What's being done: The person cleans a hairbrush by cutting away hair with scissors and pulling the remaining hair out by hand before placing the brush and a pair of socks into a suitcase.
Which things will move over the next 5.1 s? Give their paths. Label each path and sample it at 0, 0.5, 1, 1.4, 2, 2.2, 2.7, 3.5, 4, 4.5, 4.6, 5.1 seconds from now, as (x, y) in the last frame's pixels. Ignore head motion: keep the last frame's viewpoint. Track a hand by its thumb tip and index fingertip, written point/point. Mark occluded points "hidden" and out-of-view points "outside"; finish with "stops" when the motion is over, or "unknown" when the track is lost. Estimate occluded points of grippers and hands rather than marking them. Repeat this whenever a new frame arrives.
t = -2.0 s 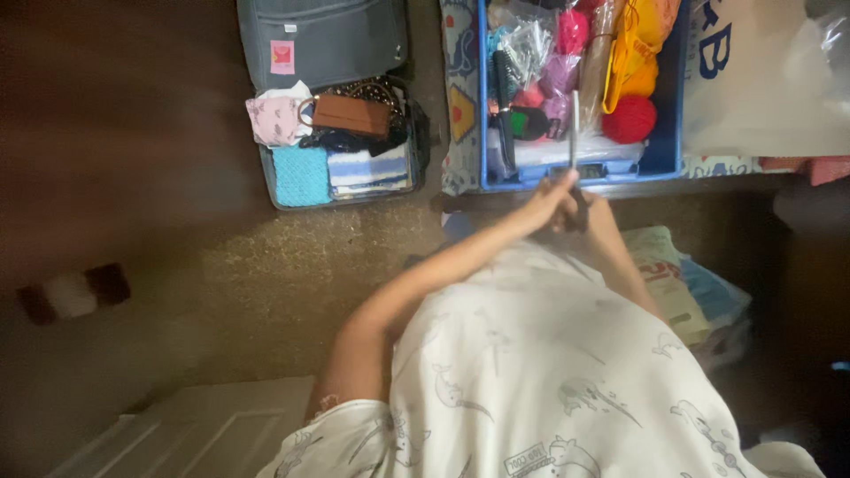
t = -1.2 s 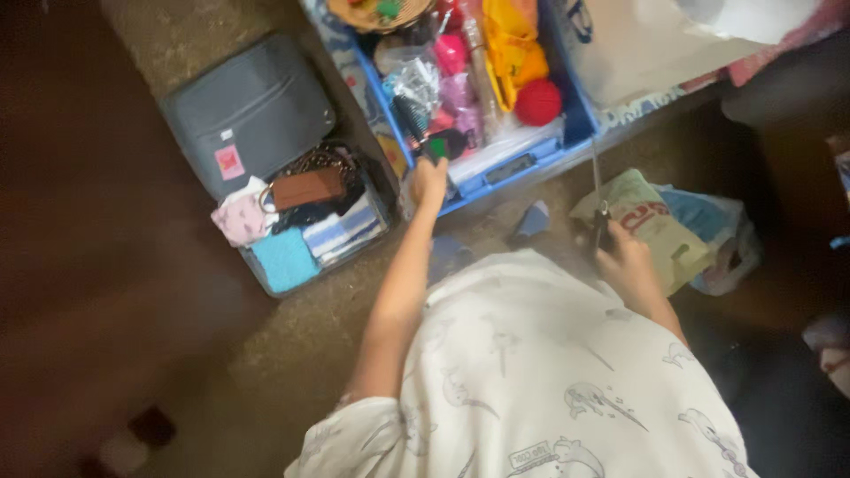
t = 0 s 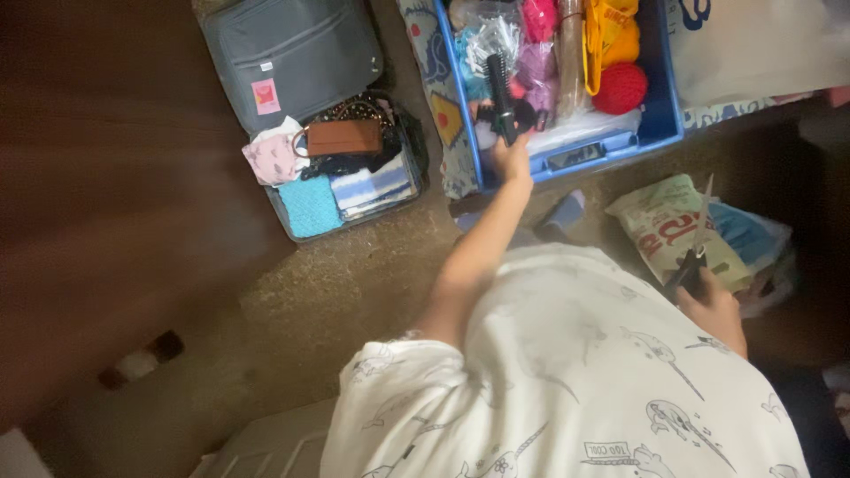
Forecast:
black round hairbrush: (502, 98) (522, 102) outside outside outside outside outside (339, 330) (364, 285) (706, 123) outside outside
black-handled scissors: (696, 251) (739, 266) outside outside outside outside (834, 148) (426, 298) (440, 279) (635, 193) (726, 191) outside
small black and green gadget: (517, 117) (532, 123) (772, 138) outside outside outside hidden hidden hidden hidden hidden hidden
left hand: (527, 133)/(519, 127) (533, 158)/(528, 138) (840, 200)/outside outside outside outside (838, 127)/(810, 102) (396, 297)/(359, 298) (416, 268)/(383, 264) (631, 164)/(607, 156) (730, 158)/(706, 146) outside
right hand: (678, 289)/(701, 268) (700, 279)/(705, 264) (847, 277)/outside outside outside outside outside (505, 114)/(490, 102) (500, 111)/(497, 109) outside outside outside

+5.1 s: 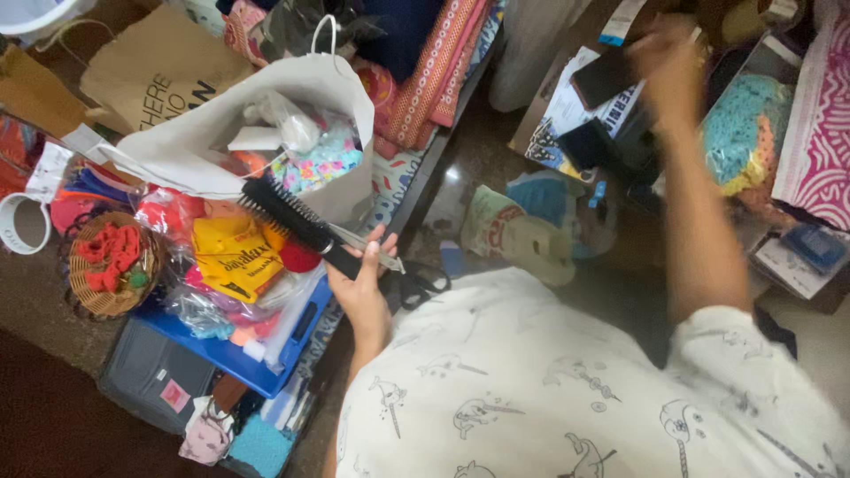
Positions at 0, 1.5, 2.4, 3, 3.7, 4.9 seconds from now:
black round hairbrush: (300, 227) (229, 308) (290, 385) outside outside outside
pair of black socks: hidden outside outside (217, 384) (218, 383) (146, 422)
left hand: (371, 245)/(355, 251) (273, 324)/(281, 309) (310, 428)/(305, 400) outside outside outside

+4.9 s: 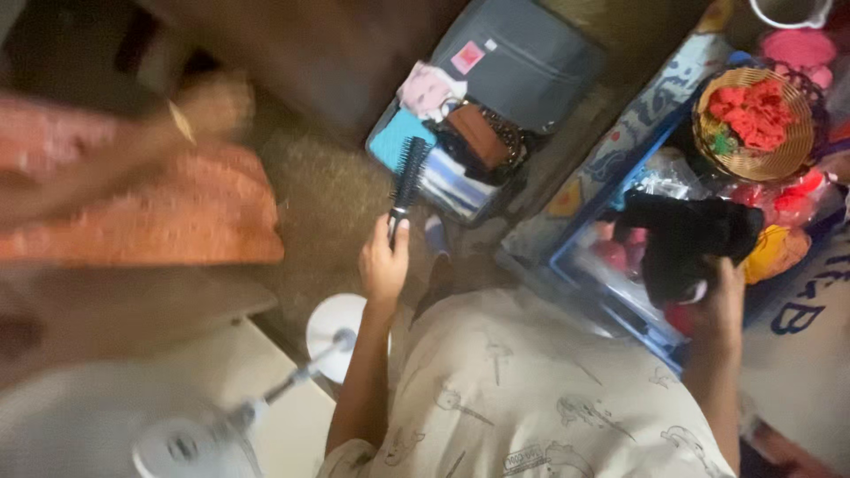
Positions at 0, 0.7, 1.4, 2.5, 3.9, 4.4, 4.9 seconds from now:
black round hairbrush: (406, 186) (407, 16) (502, 65) outside outside outside outside
pair of black socks: (691, 242) (708, 166) (542, 52) outside outside outside outside
left hand: (404, 223)/(395, 215) (408, 59)/(412, 52) (476, 112)/(491, 111) outside outside outside outside
right hand: (706, 256)/(710, 231) (694, 236)/(714, 228) (550, 125)/(596, 90) outside outside outside outside

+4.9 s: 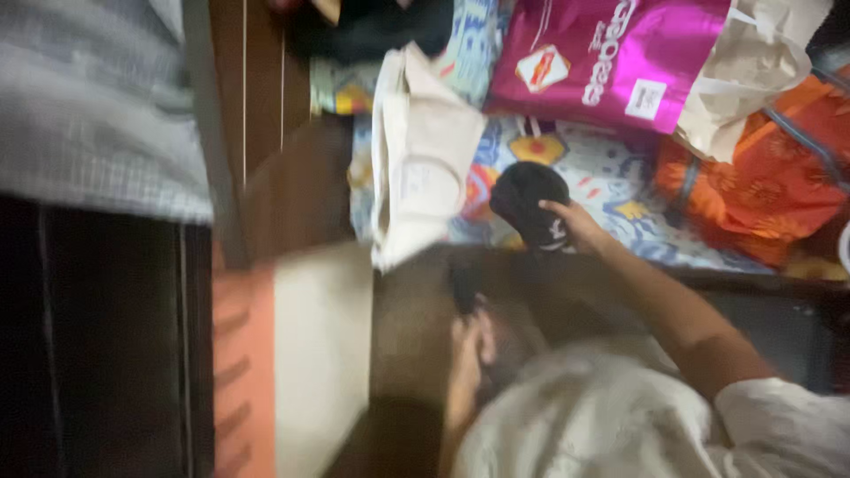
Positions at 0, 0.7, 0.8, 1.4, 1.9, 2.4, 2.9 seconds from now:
black round hairbrush: (466, 295) (543, 310) (573, 352) outside (715, 474) (687, 403) (679, 385)
pair of black socks: (534, 203) (504, 174) (504, 174) (504, 174) hidden hidden hidden
left hand: (481, 317)/(478, 317) (520, 320)/(520, 303) (537, 341)/(545, 325) outside (694, 376)/(702, 377) (707, 354)/(710, 354) (714, 351)/(733, 367)
right hand: (541, 205)/(540, 200) (585, 302)/(552, 293) (635, 368)/(583, 346) outside (703, 476)/(678, 462) (682, 401)/(674, 409) (673, 385)/(663, 386)

